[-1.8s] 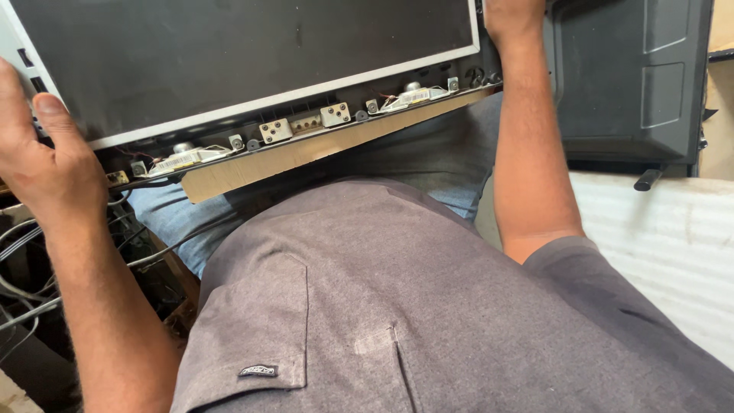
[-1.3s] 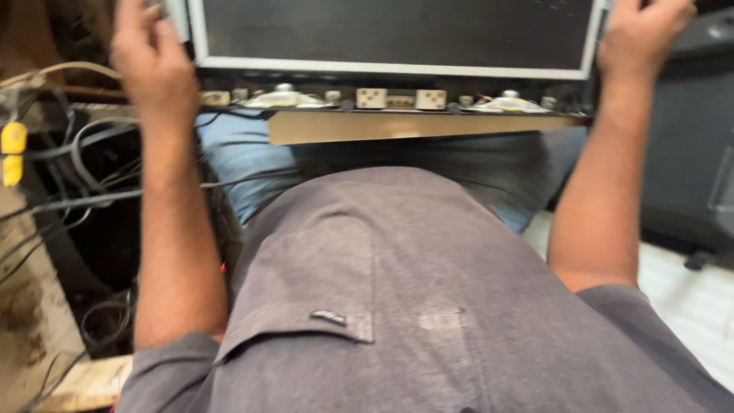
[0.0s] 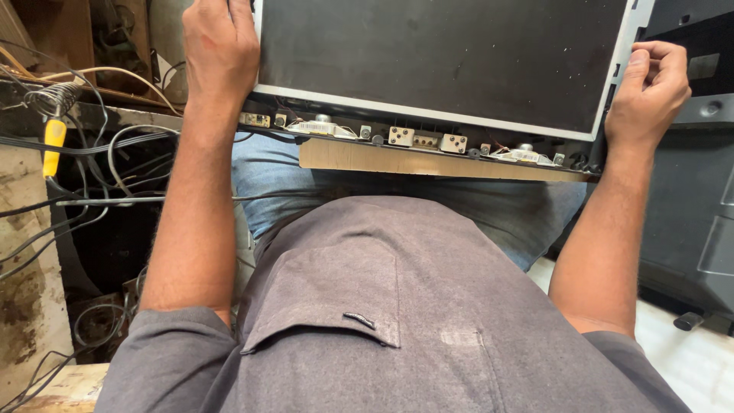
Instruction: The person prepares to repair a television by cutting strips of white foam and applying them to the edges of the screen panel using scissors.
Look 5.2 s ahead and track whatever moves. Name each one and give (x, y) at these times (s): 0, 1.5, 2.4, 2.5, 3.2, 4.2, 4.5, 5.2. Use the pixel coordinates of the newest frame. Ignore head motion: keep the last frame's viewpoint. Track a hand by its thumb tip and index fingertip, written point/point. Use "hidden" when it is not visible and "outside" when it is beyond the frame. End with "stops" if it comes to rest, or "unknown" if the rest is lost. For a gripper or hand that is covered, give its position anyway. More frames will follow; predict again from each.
television screen panel: (436, 46) (461, 4) outside outside outside outside (296, 135) (296, 135)
olive-brown cloth: hidden hidden hidden hidden hidden outside outside (16, 262)
left hand: outside/(238, 1) outside outside outside outside outside outside (240, 217)/(211, 217)
right hand: (644, 61)/(636, 56) (631, 53)/(631, 49) outside outside outside outside outside (242, 135)/(219, 119)

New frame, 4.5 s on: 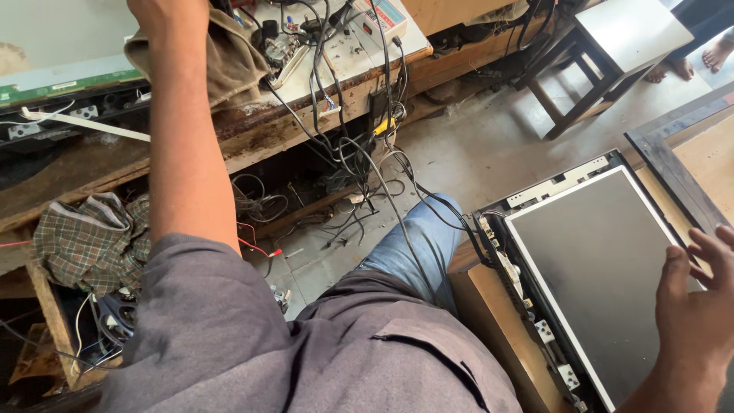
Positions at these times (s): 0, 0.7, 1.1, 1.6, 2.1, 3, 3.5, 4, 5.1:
olive-brown cloth: (224, 60) (317, 168) (409, 274) (173, 289) stops
plaid cloth: (92, 239) (92, 239) (92, 239) (92, 239) (143, 198) (102, 207) outside (2, 284) (29, 301)
left hand: (231, 29)/(220, 22) (469, 290)/(498, 282) (429, 286)/(428, 206) (186, 276)/(211, 247) (134, 226)/(112, 193) (98, 203)/(65, 190) (107, 207)/(72, 189) (102, 239)/(62, 221) (106, 262)/(85, 254)
right hand: (677, 249)/(696, 238) (478, 254)/(458, 231) (437, 259)/(436, 244) (377, 269)/(377, 244) (402, 253)/(404, 240) (417, 245)/(418, 240) (420, 249)/(420, 244) (416, 252)/(418, 248) (423, 262)/(425, 257)

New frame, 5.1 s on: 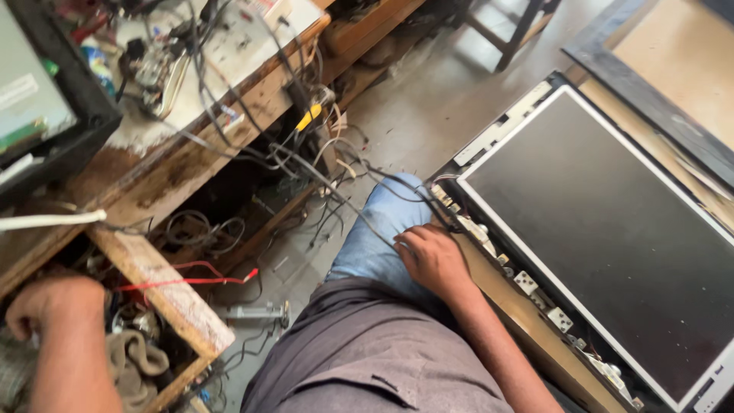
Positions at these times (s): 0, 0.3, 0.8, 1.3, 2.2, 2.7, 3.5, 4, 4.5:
plaid cloth: (14, 367) (20, 355) (33, 328) (53, 288) stops
left hand: (89, 309)/(67, 305) (98, 311)/(81, 310) (152, 261)/(145, 261) (340, 279)/(337, 264) (285, 288)/(285, 283) (282, 272)/(286, 272) unknown
right hand: (397, 247)/(398, 242) (397, 246)/(399, 241) (398, 250)/(398, 246) (399, 244)/(400, 238) (405, 247)/(403, 243) (404, 246)/(403, 242) (412, 226)/(413, 217) (399, 232)/(404, 224) (393, 246)/(397, 236)

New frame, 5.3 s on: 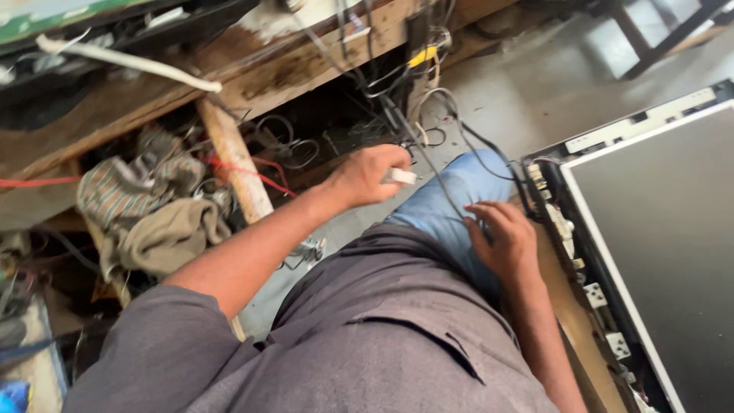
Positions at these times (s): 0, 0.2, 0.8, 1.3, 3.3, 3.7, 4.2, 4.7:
olive-brown cloth: (170, 235) (170, 235) (164, 251) outside (238, 295) hidden hidden hidden
plaid cloth: (135, 184) (135, 184) (117, 178) (38, 132) hidden hidden hidden hidden
long white foam strip: (399, 177) (431, 207) (452, 198) (440, 197) (442, 217) (543, 268) outside (671, 218)
blue-gray handled scissors: hidden hidden hidden (150, 237) hidden (455, 154) (557, 235) (555, 304)
left hand: (399, 182)/(401, 169) (463, 233)/(481, 207) (172, 254)/(147, 159) (70, 190)/(63, 156) unknown
right hand: (466, 220)/(467, 207) (464, 225)/(480, 183) (500, 192)/(514, 187) (490, 195)/(526, 171) (527, 224)/(575, 198) (636, 278)/(666, 262) (603, 333)/(629, 271) (583, 358)/(592, 300)

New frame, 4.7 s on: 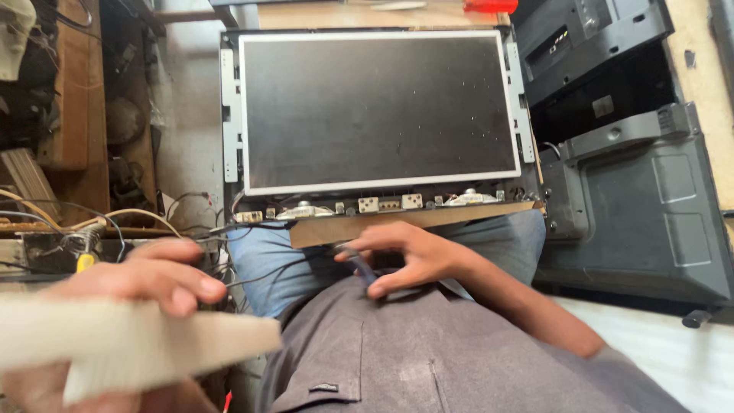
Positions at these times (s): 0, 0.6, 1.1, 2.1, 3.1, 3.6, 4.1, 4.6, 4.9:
long white foam strip: (132, 338) (305, 219) (25, 123) (298, 105) (317, 116) (325, 115) (319, 121) (279, 119) (313, 116)
blue-gray handled scissors: (358, 264) (433, 197) (407, 204) (368, 239) (375, 236) (376, 233) (379, 228) (368, 251) (378, 247)
left hand: (134, 350)/(156, 278) (306, 234)/(299, 199) (153, 290)/(133, 231) (321, 186)/(309, 157) (335, 193)/(331, 178) (342, 198)/(340, 185) (343, 205)/(339, 197) (293, 192)/(278, 170) (283, 197)/(273, 178)
right hand: (373, 301)/(344, 257) (412, 225)/(403, 205) (400, 254)/(389, 208) (352, 290)/(347, 239) (353, 277)/(359, 246) (351, 272)/(363, 244) (352, 269)/(371, 243) (360, 297)/(361, 261) (371, 302)/(370, 263)

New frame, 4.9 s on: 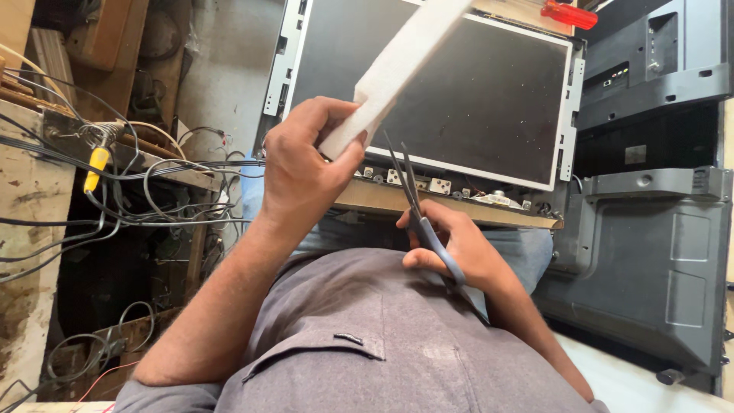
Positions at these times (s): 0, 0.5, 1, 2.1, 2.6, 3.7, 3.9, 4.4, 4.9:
long white foam strip: (401, 63) (497, 136) (513, 118) (455, 140) stops
blue-gray handled scissors: (419, 216) (417, 205) (417, 203) (475, 184) (469, 150) stops
small white foam piece: hidden hidden hidden outside outside (367, 1) (367, 10) (371, 22) (368, 30)
left hand: (357, 133)/(354, 110) (374, 163)/(378, 140) (384, 173)/(387, 139) (356, 2)/outside outside outside outside/(357, 1) (361, 17)/(359, 15) (352, 32)/(353, 33)
right hand: (402, 265)/(406, 229) (398, 251)/(402, 218) (393, 244)/(409, 218) (491, 201)/(484, 180) (500, 72)/(497, 47) outside (381, 6)/(378, 1) (379, 19)/(380, 19) (382, 22)/(376, 19)

